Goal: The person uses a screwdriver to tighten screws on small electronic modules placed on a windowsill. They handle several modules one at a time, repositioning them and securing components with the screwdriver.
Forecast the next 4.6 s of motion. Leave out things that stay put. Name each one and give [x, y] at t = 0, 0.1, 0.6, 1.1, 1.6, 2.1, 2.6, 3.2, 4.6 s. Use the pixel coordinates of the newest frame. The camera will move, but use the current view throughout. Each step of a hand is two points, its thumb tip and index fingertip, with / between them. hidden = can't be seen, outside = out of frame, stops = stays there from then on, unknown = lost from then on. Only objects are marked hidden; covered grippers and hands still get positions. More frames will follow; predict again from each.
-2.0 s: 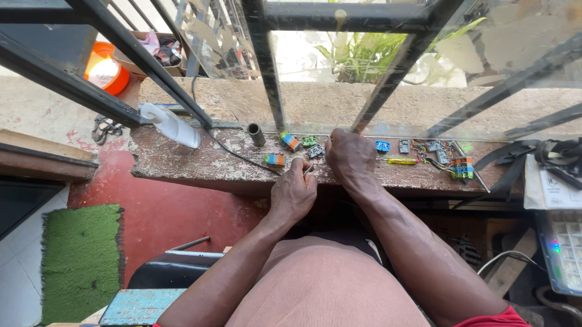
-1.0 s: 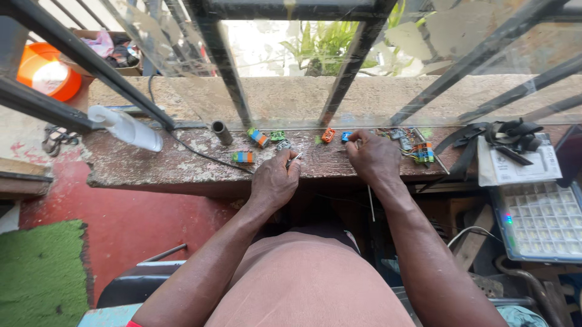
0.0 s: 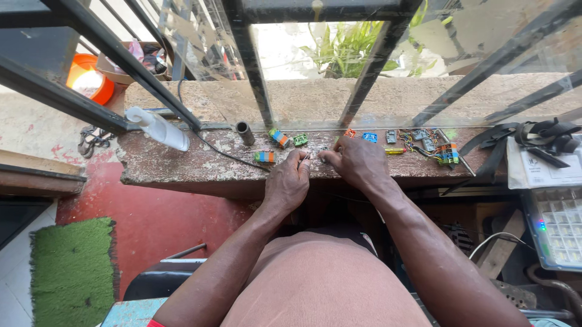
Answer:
long clear-handled screwdriver: [379, 213] [374, 199] [370, 201] [363, 195] [365, 193] [358, 194] [351, 195] [359, 205] [372, 201]
metal tweezers: [304, 158] [306, 155] [316, 151] [317, 155] [316, 157] [292, 164] [294, 161] hidden [319, 153]
small green module: [300, 140] [300, 140] [300, 140] [300, 140] [300, 140] [294, 141] [307, 157] [325, 161] [344, 157]
left hand: [307, 160]/[304, 157] [308, 158]/[306, 154] [314, 157]/[314, 144] [320, 159]/[323, 151] [317, 163]/[320, 158] [296, 166]/[295, 164] [302, 158]/[307, 158] [309, 163]/[317, 160] [325, 161]/[322, 145]
right hand: [324, 155]/[339, 154] [337, 147]/[348, 146] [326, 168]/[339, 155] [336, 162]/[339, 158] [336, 158]/[336, 146] [300, 148]/[299, 136] [308, 169]/[316, 157] [325, 174]/[334, 159] [348, 165]/[351, 153]

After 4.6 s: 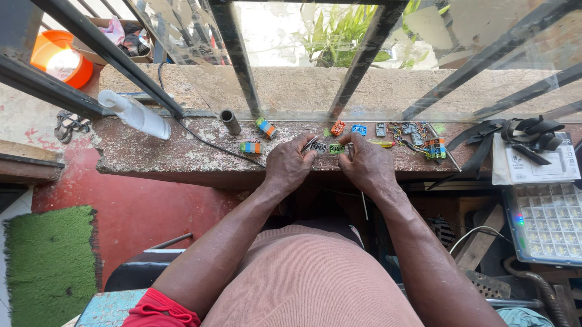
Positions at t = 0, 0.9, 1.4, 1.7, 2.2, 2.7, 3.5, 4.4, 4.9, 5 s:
long clear-handled screwdriver: [363, 193] [361, 188] [375, 177] [379, 177] [381, 189] [365, 178] [403, 165] [363, 156] [349, 157] [348, 158]
metal tweezers: [310, 144] [310, 146] [313, 145] [325, 137] [323, 132] [328, 137] [335, 145] [308, 143] stops
small grey module: [320, 146] [321, 148] [321, 150] [332, 142] [348, 128] stops
small green module: [336, 148] [335, 144] [357, 130] [363, 127] stops
multicoloured connector block: [251, 147] [251, 147] [251, 147] [251, 147] [251, 147] [251, 147] [251, 147] [258, 149] [261, 151] [264, 150]
left hand: [317, 152]/[314, 136] [321, 154]/[314, 138] [320, 157]/[315, 142] [331, 149]/[326, 135] [337, 141]/[326, 129] [315, 148]/[318, 145] [326, 152]/[327, 143] [262, 157]/[264, 134] [264, 159]/[254, 145] [268, 161]/[257, 148]
right hand: [340, 157]/[343, 145] [336, 153]/[340, 139] [362, 138]/[367, 128] [367, 137]/[372, 125] [362, 149]/[368, 140] [350, 137]/[354, 125] [428, 128]/[430, 125] [392, 139]/[391, 135] [377, 139]/[376, 135] [378, 139]/[374, 135]

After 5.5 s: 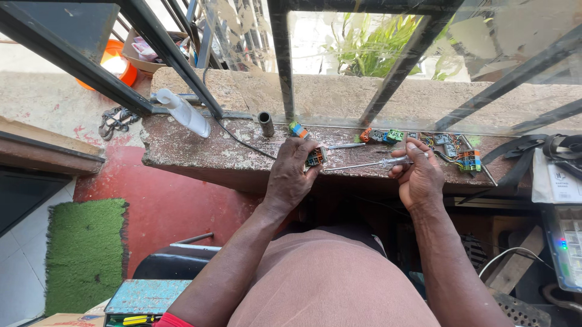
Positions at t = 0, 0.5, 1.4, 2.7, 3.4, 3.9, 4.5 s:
long clear-handled screwdriver: [378, 163] [391, 158] [354, 156] [336, 140] stops
small yellow screwdriver: [397, 153] [397, 153] [397, 153] [404, 150] [381, 157] stops
multicoloured connector block: [315, 156] [319, 154] [312, 159] [330, 162] [338, 157] stops
left hand: [323, 168]/[315, 143] [334, 167]/[318, 144] [322, 164]/[315, 148] [337, 168]/[337, 151] [340, 169]/[338, 144] stops
right hand: [412, 144]/[410, 140] [431, 143]/[429, 139] [366, 166]/[369, 157] [412, 156]/[414, 143] [383, 169]/[384, 162] [384, 164]/[377, 154] [390, 161]/[381, 154]

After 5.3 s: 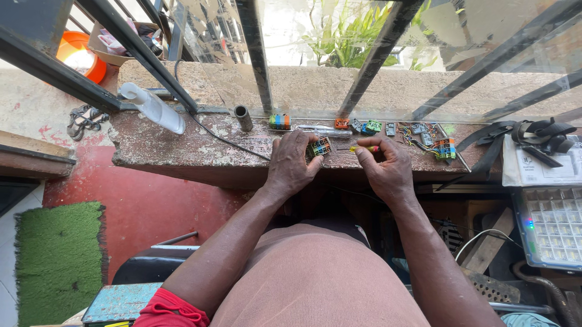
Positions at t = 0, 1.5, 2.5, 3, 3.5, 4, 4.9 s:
small yellow screwdriver: [357, 149] [339, 144] [337, 139] [341, 145] [349, 146] [346, 151] [346, 143]
right hand: [358, 150]/[359, 144] [340, 148]/[344, 142] [340, 139]/[345, 137] [345, 151]/[345, 145] [348, 149]/[352, 143] [348, 154]/[352, 148] [347, 145]/[350, 142]

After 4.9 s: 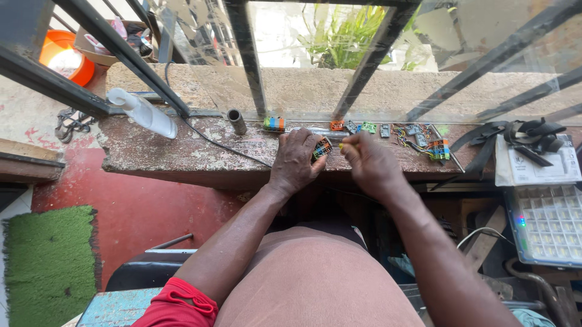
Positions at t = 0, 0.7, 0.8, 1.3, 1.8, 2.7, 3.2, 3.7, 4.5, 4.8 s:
small yellow screwdriver: [343, 145] [345, 152] [346, 147] [342, 148] [339, 148] [334, 149] [351, 157] [352, 162] [345, 155] [344, 154]
right hand: [343, 148]/[347, 144] [344, 155]/[349, 148] [347, 152]/[351, 145] [344, 150]/[348, 144] [328, 159]/[332, 148] [335, 156]/[338, 146] [356, 160]/[356, 152] [355, 164]/[352, 156] [348, 157]/[346, 152] [346, 155]/[346, 151]

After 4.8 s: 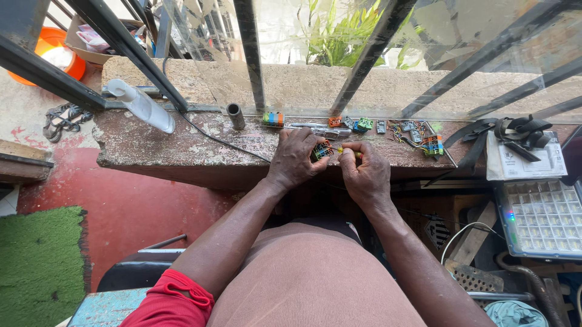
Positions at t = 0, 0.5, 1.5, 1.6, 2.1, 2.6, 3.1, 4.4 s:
right hand: [345, 150]/[345, 146] [346, 150]/[346, 147] [328, 152]/[330, 149] [341, 157]/[340, 148] [350, 154]/[350, 148] [345, 160]/[346, 153] [339, 166]/[341, 157] [352, 155]/[350, 150]

